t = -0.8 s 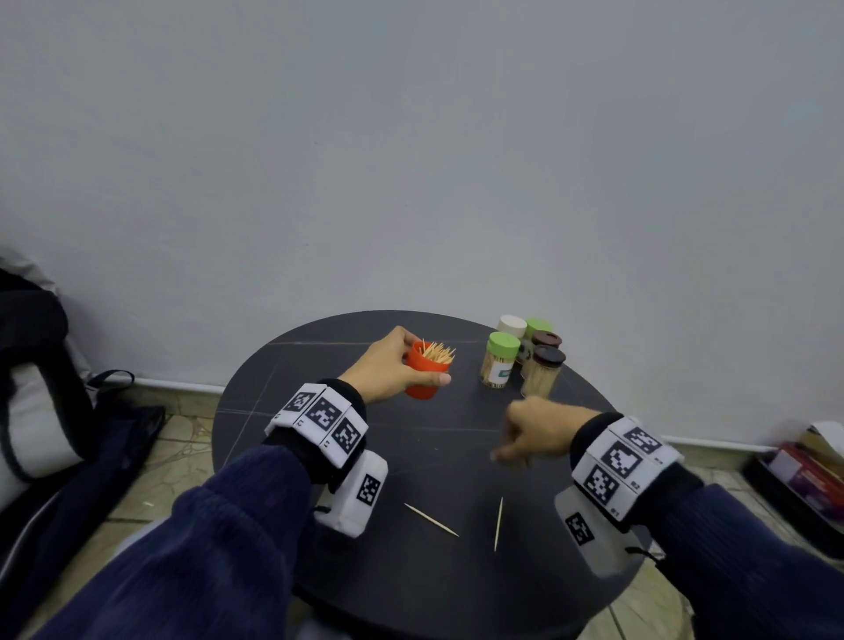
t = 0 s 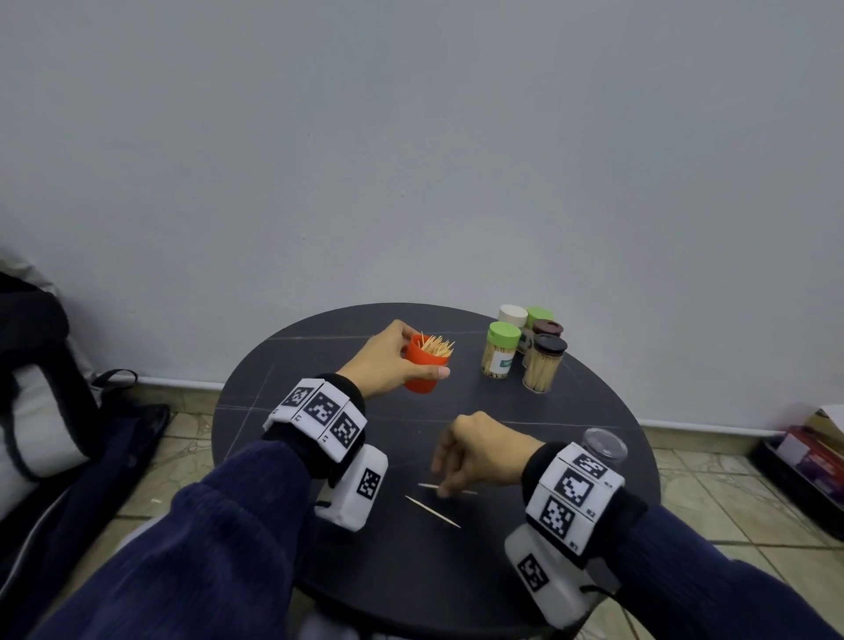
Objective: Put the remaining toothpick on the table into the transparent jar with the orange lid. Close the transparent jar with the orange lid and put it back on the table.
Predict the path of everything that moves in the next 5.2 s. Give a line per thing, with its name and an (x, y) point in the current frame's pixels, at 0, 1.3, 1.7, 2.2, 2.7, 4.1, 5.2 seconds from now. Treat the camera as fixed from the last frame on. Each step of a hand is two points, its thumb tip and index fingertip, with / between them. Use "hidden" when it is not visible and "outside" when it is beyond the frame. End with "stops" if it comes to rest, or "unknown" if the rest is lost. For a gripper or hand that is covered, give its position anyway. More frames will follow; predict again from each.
orange toothpick jar: (425, 364) (470, 377) (479, 378) (485, 381) (481, 377) (470, 375) (409, 335)
clear plastic lid: (604, 447) (604, 447) (604, 447) (547, 368) (505, 350) (491, 351) (419, 313)
left hand: (449, 368)/(423, 338) (493, 389)/(473, 355) (500, 388)/(481, 355) (504, 388)/(489, 359) (504, 386)/(492, 358) (498, 391)/(481, 364) (425, 346)/(413, 320)
right hand: (436, 491)/(434, 471) (487, 340)/(471, 323) (588, 440)/(577, 400) (539, 366)/(534, 359) (499, 349)/(501, 339) (478, 366)/(473, 334) (474, 355)/(499, 326)

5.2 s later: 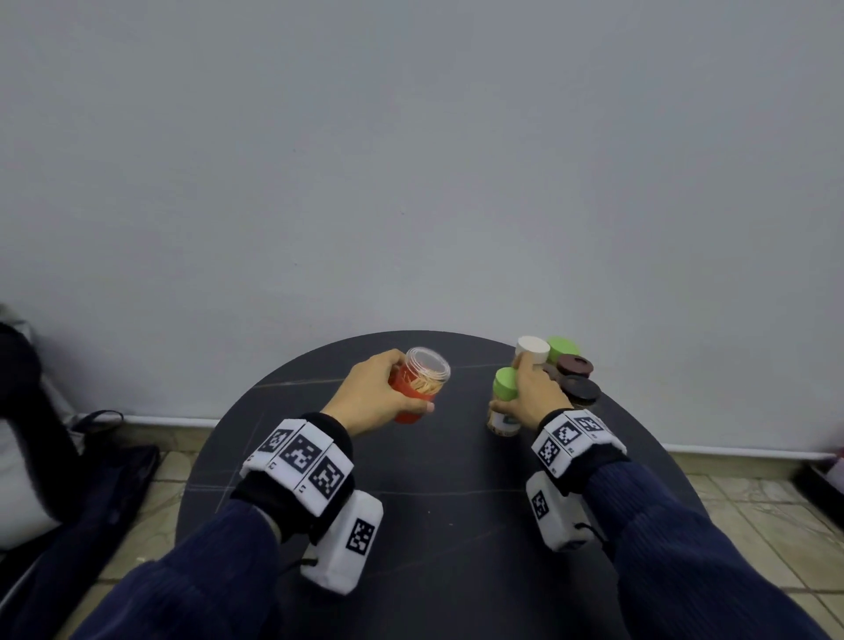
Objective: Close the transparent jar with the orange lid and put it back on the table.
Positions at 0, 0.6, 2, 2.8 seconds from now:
orange toothpick jar: (413, 395) (370, 402) stops
clear plastic lid: (425, 368) (373, 378) stops
green-lidded toothpick jar: (505, 401) (412, 400) (418, 390) (418, 390)
black-lidded toothpick jar: (579, 397) (579, 397) (578, 408) (472, 431)
brown-lidded toothpick jar: (572, 369) (572, 369) (570, 372) (522, 413)
left hand: (432, 405)/(417, 371) (383, 411)/(373, 386) (593, 427)/(560, 383) (483, 450)/(467, 409)
right hand: (491, 403)/(518, 366) (399, 409)/(408, 366) (561, 364)/(589, 369) (506, 403)/(530, 399)

